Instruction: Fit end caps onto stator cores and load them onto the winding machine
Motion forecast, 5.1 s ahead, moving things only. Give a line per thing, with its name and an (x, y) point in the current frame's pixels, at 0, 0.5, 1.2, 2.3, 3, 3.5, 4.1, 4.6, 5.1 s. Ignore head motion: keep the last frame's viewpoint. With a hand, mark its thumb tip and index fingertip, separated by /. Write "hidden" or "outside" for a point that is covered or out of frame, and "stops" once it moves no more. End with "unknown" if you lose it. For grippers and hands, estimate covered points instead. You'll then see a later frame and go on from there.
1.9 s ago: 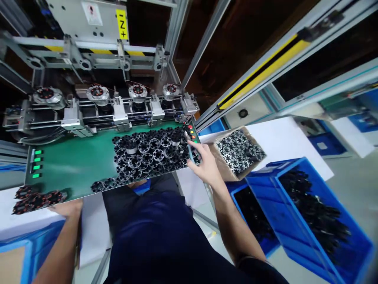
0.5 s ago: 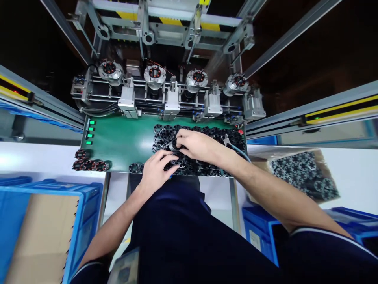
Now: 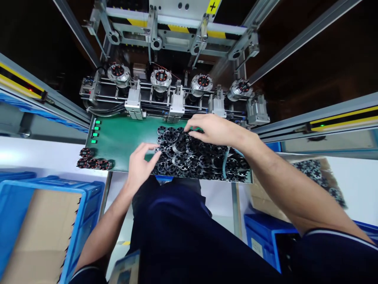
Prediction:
copper-wound stator: (118, 70) (118, 70) (118, 70) (118, 70) (113, 68) (109, 110) (106, 145) (93, 158) hidden
copper-wound stator: (161, 76) (161, 76) (161, 76) (161, 76) (156, 75) (137, 109) (117, 144) (103, 160) hidden
stator core with black end caps: (182, 143) (180, 145) (190, 140) (180, 147) hidden hidden hidden hidden hidden
left hand: (161, 152)/(161, 148) (171, 143)/(172, 141) (171, 143)/(176, 143) (169, 145)/(177, 141) (123, 85)/(116, 76) unknown
right hand: (189, 137)/(182, 137) (184, 142)/(178, 142) (195, 138)/(190, 136) (183, 145)/(182, 144) (164, 93)/(156, 80) unknown

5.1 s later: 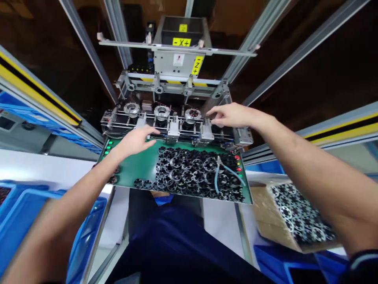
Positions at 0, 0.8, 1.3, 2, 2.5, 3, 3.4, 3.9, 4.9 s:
copper-wound stator: (193, 114) (192, 113) (209, 93) (117, 156) (108, 163) hidden hidden hidden hidden
copper-wound stator: (225, 117) (221, 117) (224, 117) (156, 141) (117, 162) hidden hidden hidden hidden
stator core with black end caps: hidden hidden hidden hidden hidden hidden (170, 170) (134, 114) (155, 148)
stator core with black end caps: hidden hidden hidden hidden hidden hidden (197, 173) (181, 122) (193, 153)
left hand: (154, 141)/(158, 134) (194, 122)/(189, 117) (206, 103)/(200, 102) (120, 161)/(116, 159) (110, 167)/(110, 164) (160, 182)/(160, 171) (176, 181)/(174, 179) (143, 119)/(134, 110) (157, 152)/(154, 140)
right hand: (213, 122)/(206, 116) (217, 130)/(222, 130) (218, 129)/(222, 128) (159, 146)/(158, 146) (117, 170)/(117, 164) (190, 171)/(191, 169) (190, 181)/(188, 179) (174, 129)/(177, 118) (193, 162)/(192, 142)

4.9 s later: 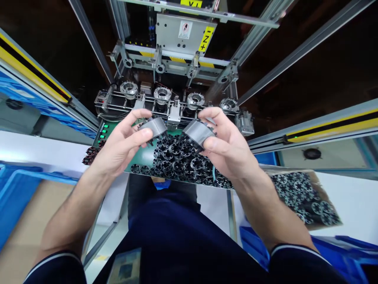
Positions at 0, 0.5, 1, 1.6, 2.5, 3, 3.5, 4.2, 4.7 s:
stator core with black end caps: (154, 129) (153, 132) (141, 102) (138, 103) (113, 162) (114, 140) (108, 140) (130, 87) (130, 87)
stator core with black end caps: (198, 133) (188, 137) (176, 106) (175, 107) (165, 92) stops
left hand: (156, 131)/(152, 120) (163, 138)/(168, 123) (149, 111)/(146, 99) (145, 109)/(141, 101) (116, 164)/(116, 161) (111, 141)/(123, 146) (111, 141)/(125, 143) (108, 165)/(118, 166) (84, 168)/(95, 170)
right hand: (197, 142)/(196, 123) (190, 138)/(183, 125) (174, 109)/(178, 101) (170, 113)/(174, 106) (161, 99)/(160, 88) (160, 115)/(164, 86) (117, 146)/(111, 127) (131, 94)/(128, 84) (130, 98)/(129, 84)

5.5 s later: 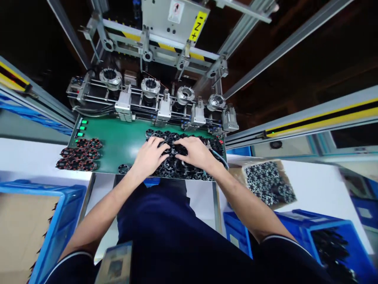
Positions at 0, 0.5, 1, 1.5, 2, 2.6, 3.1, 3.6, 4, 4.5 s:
stator core with black end caps: (166, 148) (167, 113) (166, 106) (206, 124) (202, 127) (178, 100) (168, 104) (161, 154) (130, 171) (145, 157)
stator core with black end caps: (179, 148) (216, 112) (209, 113) (239, 129) (237, 133) (222, 104) (206, 110) (232, 88) (222, 97) (217, 97)
left hand: (167, 154)/(169, 149) (174, 122)/(166, 105) (174, 114)/(166, 102) (213, 127)/(193, 124) (211, 133)/(201, 122) (186, 108)/(178, 93) (175, 113)/(169, 99) (168, 156)/(158, 148) (139, 169)/(125, 164) (150, 157)/(142, 154)
right hand: (175, 156)/(171, 147) (205, 121)/(209, 108) (201, 117)/(206, 111) (244, 133)/(231, 126) (240, 139)/(224, 124) (213, 112)/(219, 97) (201, 115)/(204, 106) (224, 92)/(228, 81) (217, 103)/(216, 93) (213, 117)/(219, 94)

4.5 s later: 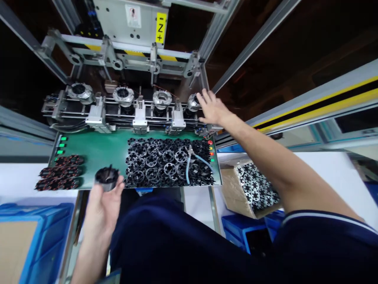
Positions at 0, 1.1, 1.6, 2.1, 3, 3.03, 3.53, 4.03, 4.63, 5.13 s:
stator core with black end caps: (107, 178) (166, 95) (166, 94) (165, 97) (166, 94) stops
left hand: (103, 181)/(109, 173) (94, 101)/(80, 88) unknown
right hand: (197, 120)/(200, 95) (164, 102)/(164, 91) (166, 101)/(162, 91) (164, 117)/(163, 93) (221, 156)/(218, 150) (220, 160)/(218, 155) (211, 166)/(212, 158) (212, 168)/(216, 157) (362, 235)/outside (313, 235)/(331, 233)

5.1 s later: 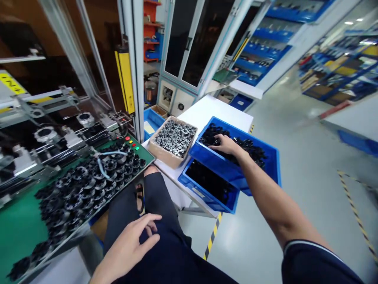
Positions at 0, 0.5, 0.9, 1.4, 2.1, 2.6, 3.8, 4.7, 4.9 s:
silver stator core: hidden hidden (185, 131) (181, 140) (156, 203) (141, 208) (122, 201) (127, 201) (130, 202)
silver stator core: hidden hidden hidden (179, 143) (160, 222) (141, 221) (127, 213) (131, 215) (133, 216)
black plastic end cap: hidden hidden (210, 139) (226, 131) (160, 203) (146, 208) (126, 199) (131, 199) (133, 200)
black plastic end cap: hidden hidden hidden (230, 132) (178, 200) (157, 206) (136, 212) (135, 214) (137, 215)
left hand: (159, 234)/(163, 220) (187, 135)/(186, 128) (191, 131)/(189, 128) (186, 132)/(183, 135) (151, 194)/(161, 185) (137, 203)/(149, 193) (116, 192)/(129, 194) (122, 191)/(134, 195) (126, 190)/(137, 194)
right hand: (208, 147)/(213, 139) (208, 145)/(204, 139) (208, 141)/(203, 139) (218, 133)/(222, 132) (164, 196)/(161, 197) (149, 203)/(144, 202) (138, 224)/(135, 205) (140, 224)/(133, 209) (141, 224)/(135, 213)

